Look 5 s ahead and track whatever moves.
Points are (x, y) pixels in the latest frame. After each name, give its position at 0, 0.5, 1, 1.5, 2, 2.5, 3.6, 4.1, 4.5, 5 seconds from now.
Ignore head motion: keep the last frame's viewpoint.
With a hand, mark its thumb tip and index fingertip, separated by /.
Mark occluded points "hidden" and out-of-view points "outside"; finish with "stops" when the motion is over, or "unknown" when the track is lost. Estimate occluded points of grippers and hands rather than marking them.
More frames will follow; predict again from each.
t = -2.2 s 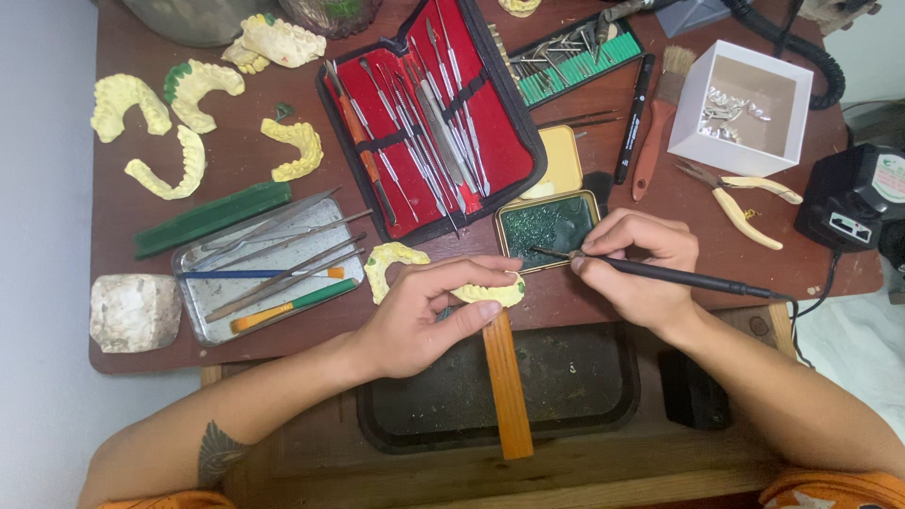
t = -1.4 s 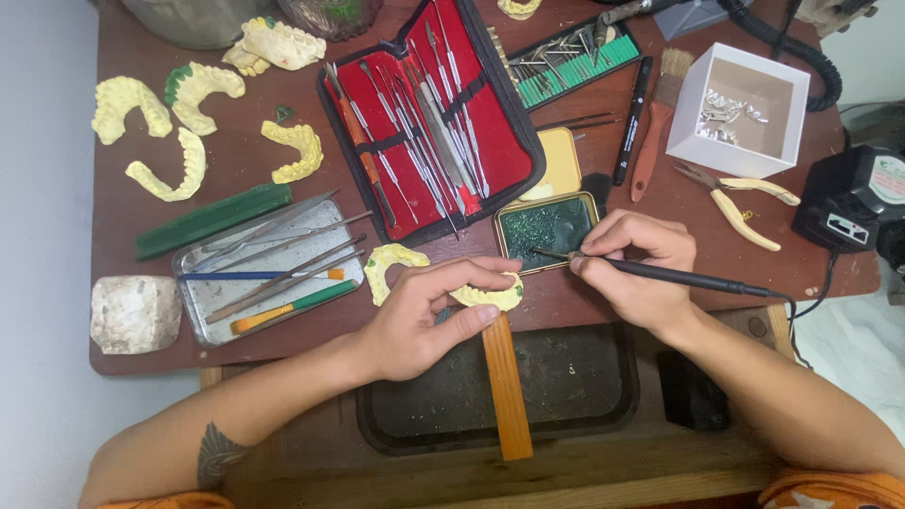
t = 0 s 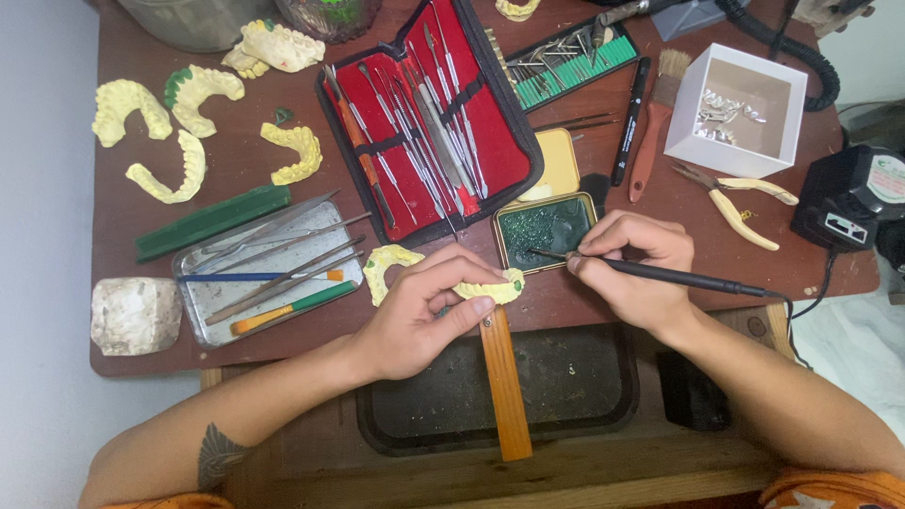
black corded electric wax pen: (662, 274) (661, 274) (672, 287) (653, 297) stops
right hand: (571, 251)/(579, 256) (571, 251)/(579, 256) (595, 282)/(610, 268) (575, 308)/(590, 293) stops

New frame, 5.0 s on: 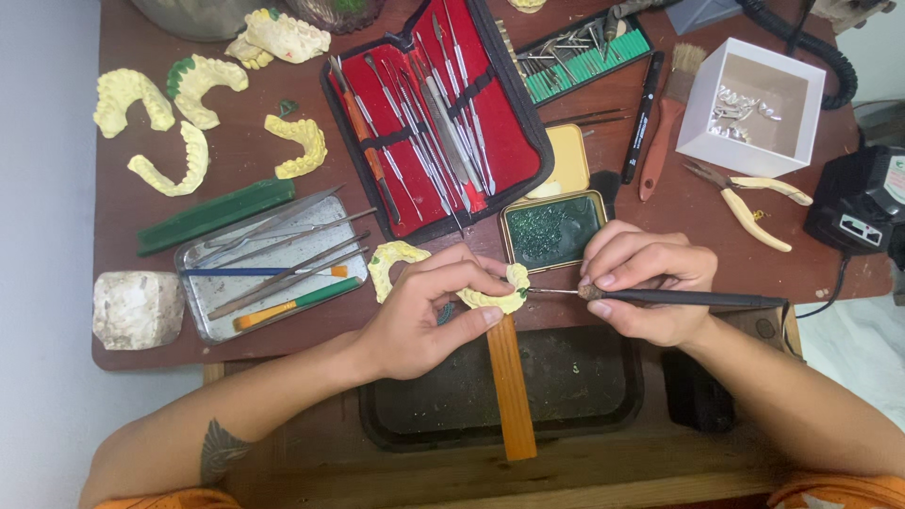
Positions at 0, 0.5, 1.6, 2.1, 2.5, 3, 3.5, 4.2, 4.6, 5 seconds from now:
black corded electric wax pen: (666, 297) (665, 296) (666, 294) (666, 294) (664, 295) (663, 294) (664, 295) (666, 294) (667, 293) (686, 274)
left hand: (497, 312)/(507, 292) (497, 312)/(507, 292) (497, 312)/(507, 292) (493, 305)/(511, 289) (495, 298)/(512, 287) (496, 299)/(513, 287) (494, 298)/(512, 287) (494, 298)/(512, 287) (496, 299)/(513, 290) (480, 292)/(506, 287)
right hand: (583, 303)/(598, 291) (584, 301)/(599, 288) (584, 301)/(599, 288) (587, 304)/(603, 289) (584, 303)/(600, 288) (582, 302)/(598, 286) (583, 302)/(601, 287) (586, 299)/(601, 287) (585, 301)/(603, 286) (626, 275)/(638, 256)

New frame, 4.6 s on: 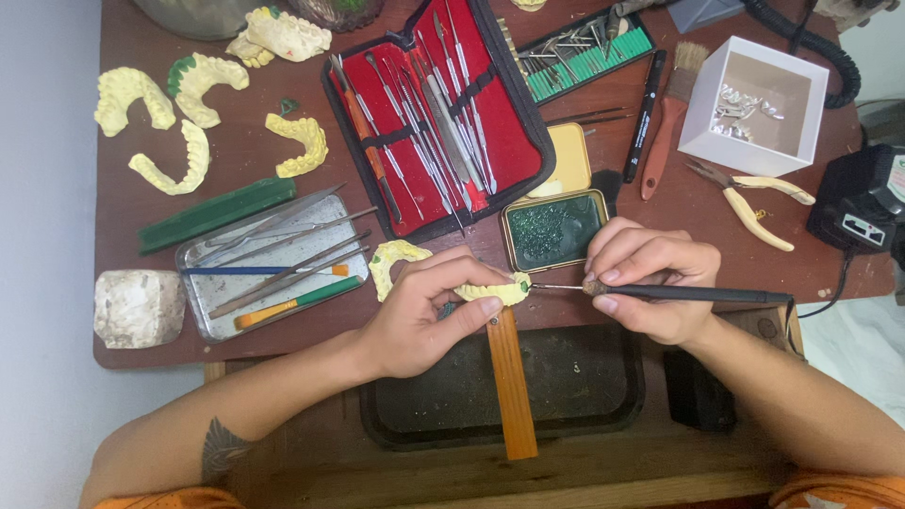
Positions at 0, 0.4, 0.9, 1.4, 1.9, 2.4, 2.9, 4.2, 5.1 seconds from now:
yellow dental cast with green wax spot and writing: (499, 291) (506, 293) (512, 296) (480, 281) (481, 293) (501, 296) (501, 296) (499, 281) (509, 288)
black corded electric wax pen: (669, 293) (688, 273) (682, 266) (675, 268) stops
left hand: (497, 298)/(514, 289) (481, 291)/(507, 286) (480, 296)/(507, 287) (451, 263)/(491, 256) (514, 339)/(486, 270) (517, 360)/(510, 250) (515, 359)/(508, 248) (512, 330)/(506, 244) (517, 338)/(513, 249)
right hand: (586, 300)/(604, 285) (627, 274)/(640, 255) (593, 251)/(614, 246) (583, 250)/(597, 249) stops

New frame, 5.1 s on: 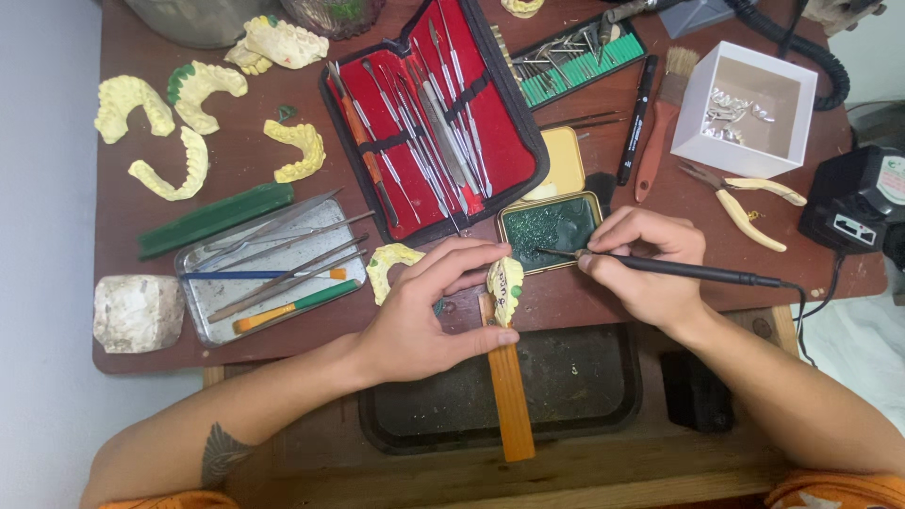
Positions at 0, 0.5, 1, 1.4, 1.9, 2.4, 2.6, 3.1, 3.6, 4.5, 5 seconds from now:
black corded electric wax pen: (667, 267) (668, 268) (668, 268) (668, 269) (668, 269) (668, 281) (658, 291) stops
right hand: (580, 249)/(589, 252) (580, 247)/(589, 253) (581, 249)/(589, 254) (579, 249)/(588, 253) (581, 248)/(590, 253) (600, 291)/(613, 272) (585, 312)/(598, 291) stops

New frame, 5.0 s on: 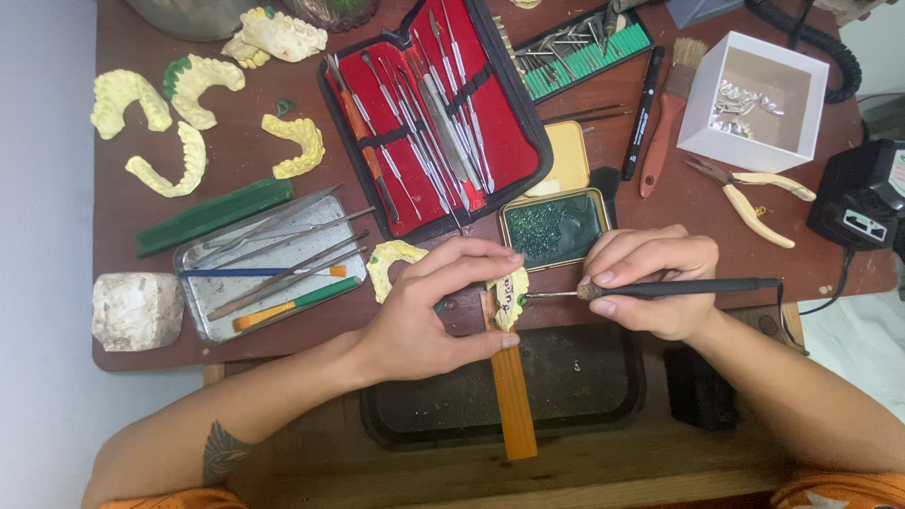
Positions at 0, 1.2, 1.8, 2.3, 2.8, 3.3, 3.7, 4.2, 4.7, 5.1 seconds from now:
yellow dental cast with green wax spot and writing: (511, 296) (510, 296) (511, 297) (511, 297) (511, 297) (505, 296) (505, 295) (510, 294) (493, 295) (491, 308)
black corded electric wax pen: (660, 287) (661, 287) (662, 285) (662, 285) (662, 286) (684, 265) (672, 265) stops
left hand: (516, 340)/(520, 265) (516, 340)/(520, 265) (516, 341)/(520, 266) (516, 339)/(520, 264) (517, 338)/(520, 266) (517, 338)/(512, 270) (515, 334)/(511, 269) (516, 335)/(515, 260) (508, 327)/(492, 265) (507, 326)/(480, 301)
right hand: (586, 305)/(597, 289) (586, 304)/(598, 288) (587, 301)/(598, 285) (588, 302)/(599, 287) (588, 301)/(599, 285) (610, 262)/(624, 243) (581, 252)/(596, 246) stops

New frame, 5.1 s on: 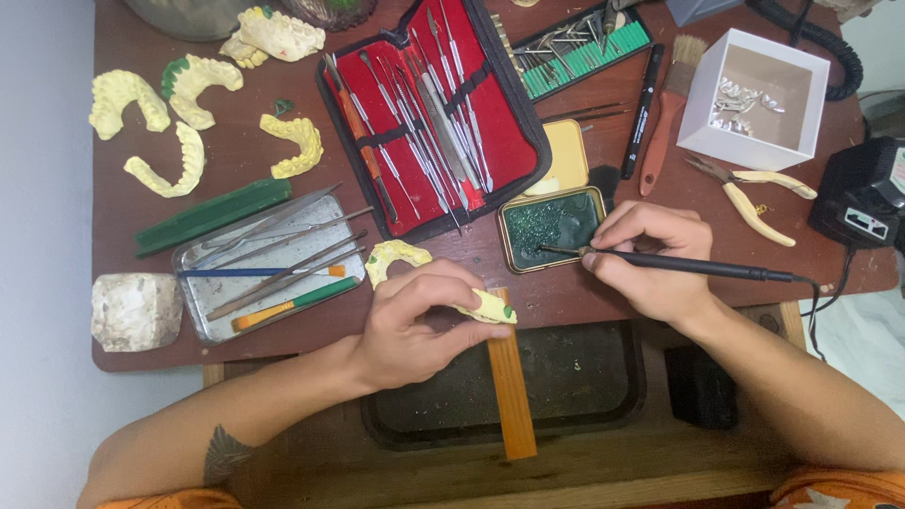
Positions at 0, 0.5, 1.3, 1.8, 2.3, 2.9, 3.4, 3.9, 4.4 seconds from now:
black corded electric wax pen: (672, 263) (671, 263) (672, 264) (673, 265) (674, 265) (674, 265) (674, 264) (675, 265) (671, 291)
left hand: (506, 325)/(479, 300) (501, 323)/(491, 330) (499, 325)/(502, 336) (497, 323)/(500, 338) (498, 319)/(494, 300) (506, 319)/(500, 290) (501, 315)/(495, 285) (503, 315)/(508, 286) (500, 319)/(495, 292)
right hand: (583, 246)/(594, 250) (581, 247)/(592, 248) (583, 248)/(592, 251) (584, 246)/(593, 252) (584, 246)/(594, 252) (585, 246)/(594, 252) (583, 246)/(592, 250) (584, 246)/(594, 250) (595, 301)/(609, 284)

